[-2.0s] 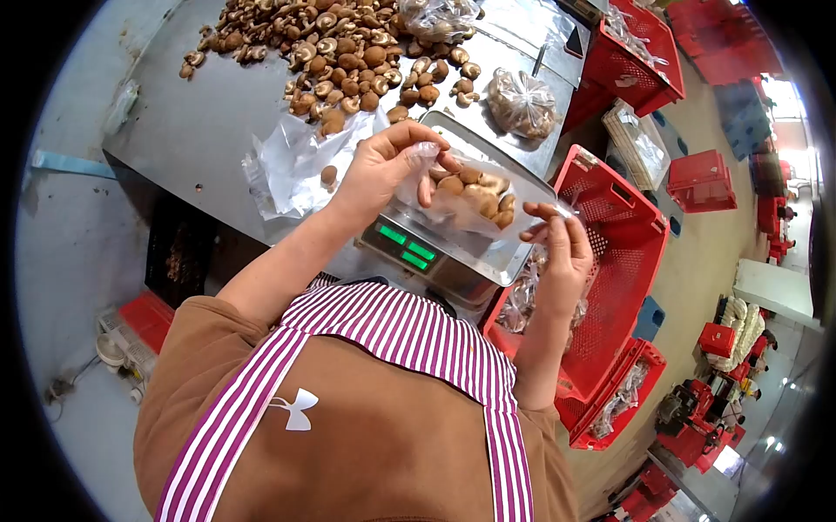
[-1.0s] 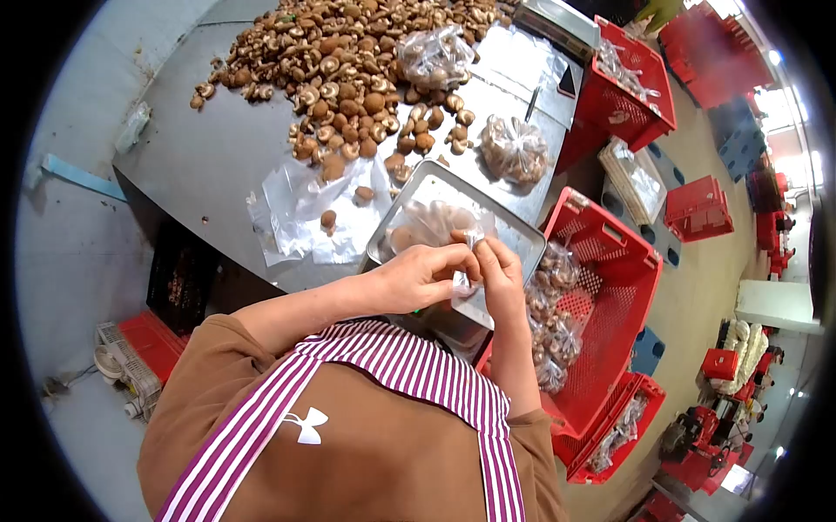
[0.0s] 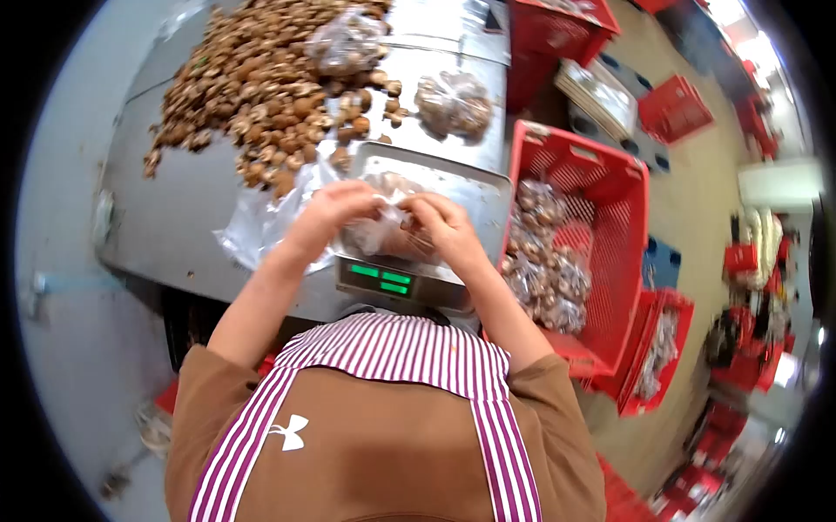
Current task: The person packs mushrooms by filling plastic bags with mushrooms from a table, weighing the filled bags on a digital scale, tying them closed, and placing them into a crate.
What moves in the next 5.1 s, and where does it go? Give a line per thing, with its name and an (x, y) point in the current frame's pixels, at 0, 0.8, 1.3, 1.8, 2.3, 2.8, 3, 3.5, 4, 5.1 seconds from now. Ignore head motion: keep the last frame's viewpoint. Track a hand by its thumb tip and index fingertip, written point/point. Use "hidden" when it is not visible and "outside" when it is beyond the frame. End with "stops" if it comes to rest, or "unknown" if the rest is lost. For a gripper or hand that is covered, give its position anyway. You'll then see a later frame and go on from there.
clear plastic bag of mushrooms: (389, 224) (551, 223) (575, 250) stops
clear plastic bag of mushrooms: (346, 43) (346, 43) (346, 43) (346, 47) (352, 38) (433, 59) (454, 117) (461, 216) (429, 239) (410, 230)
left hand: (367, 199)/(377, 200) (499, 222)/(513, 205) (421, 95)/(419, 82) (374, 14)/(366, 16) outside outside outside (543, 163)/(565, 146) (372, 192)/(384, 174) (339, 211)/(350, 201)
right hand: (412, 209)/(402, 207) (588, 227)/(582, 217) (581, 259)/(584, 252) (567, 283)/(567, 279) (576, 261)/(574, 256) (569, 224)/(565, 215) (561, 244)/(557, 233) (509, 233)/(529, 197) (531, 190)/(527, 169) (472, 212)/(470, 216)

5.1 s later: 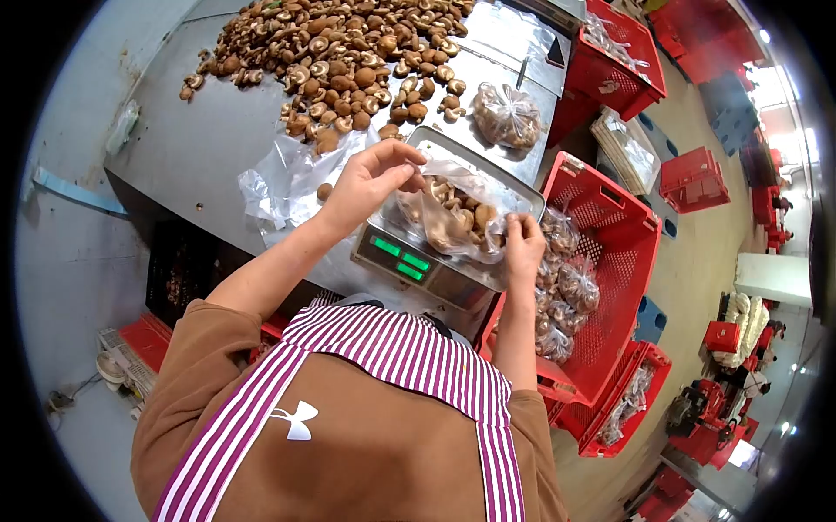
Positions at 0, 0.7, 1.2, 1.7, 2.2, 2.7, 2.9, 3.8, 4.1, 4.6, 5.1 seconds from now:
clear plastic bag of mushrooms: (453, 215) (434, 206) (433, 234) (448, 212) (474, 207) (483, 199) (457, 184) (448, 192) (443, 198) (449, 204) (448, 195)
left hand: (411, 170)/(423, 165) (386, 178)/(395, 153) (450, 212)/(470, 202) (418, 195)/(431, 181) (392, 188)/(386, 179) (457, 194)/(467, 195) (466, 222)/(472, 219) (441, 149)/(433, 152) (453, 180)/(454, 186) (449, 180)/(458, 178) (438, 176)/(440, 170)
right hand: (512, 216)/(508, 219) (543, 225)/(548, 213) (472, 242)/(492, 217) (480, 247)/(486, 251) (496, 253)/(492, 251) (508, 220)/(496, 198) (484, 197)/(470, 187) (457, 223)/(459, 220) (479, 190)/(470, 180) (469, 195)/(463, 203) (472, 199)/(467, 209)

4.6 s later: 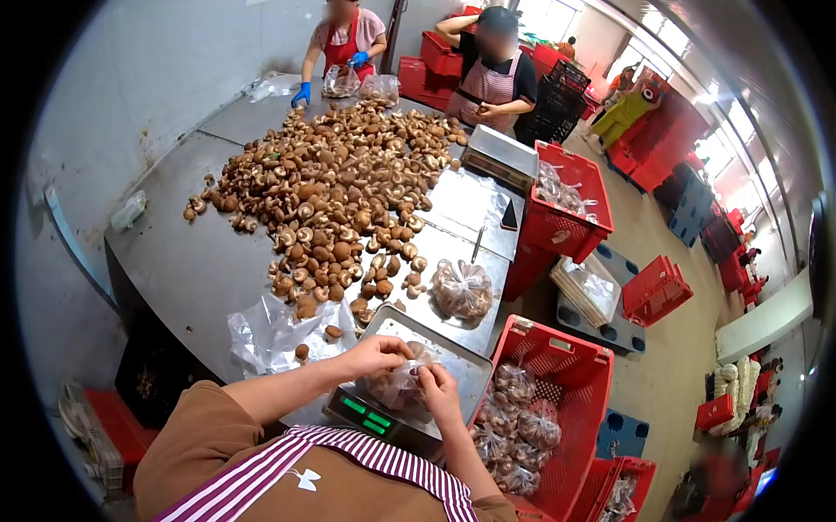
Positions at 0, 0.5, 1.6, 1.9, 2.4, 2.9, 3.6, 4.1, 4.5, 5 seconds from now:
clear plastic bag of mushrooms: (401, 381) (401, 374) (395, 375) (400, 385) (417, 389) (417, 389) (417, 387) (490, 396) (555, 405) (549, 407)
left hand: (403, 360)/(411, 357) (395, 354)/(398, 349) (426, 371)/(429, 364) (427, 394)/(439, 385) (274, 504)/(85, 409) (256, 421)/(127, 278) (311, 257)/(296, 106) (504, 260)/(547, 179) (486, 243)/(490, 208) (439, 258)/(445, 243)
right hand: (421, 370)/(417, 375) (423, 373)/(420, 381) (404, 387)/(425, 358) (423, 382)/(427, 366) (440, 397)/(438, 385) (438, 400)/(438, 390) (437, 398)/(438, 386) (521, 399)/(518, 388) (571, 392)/(570, 388) (538, 392)/(545, 391)

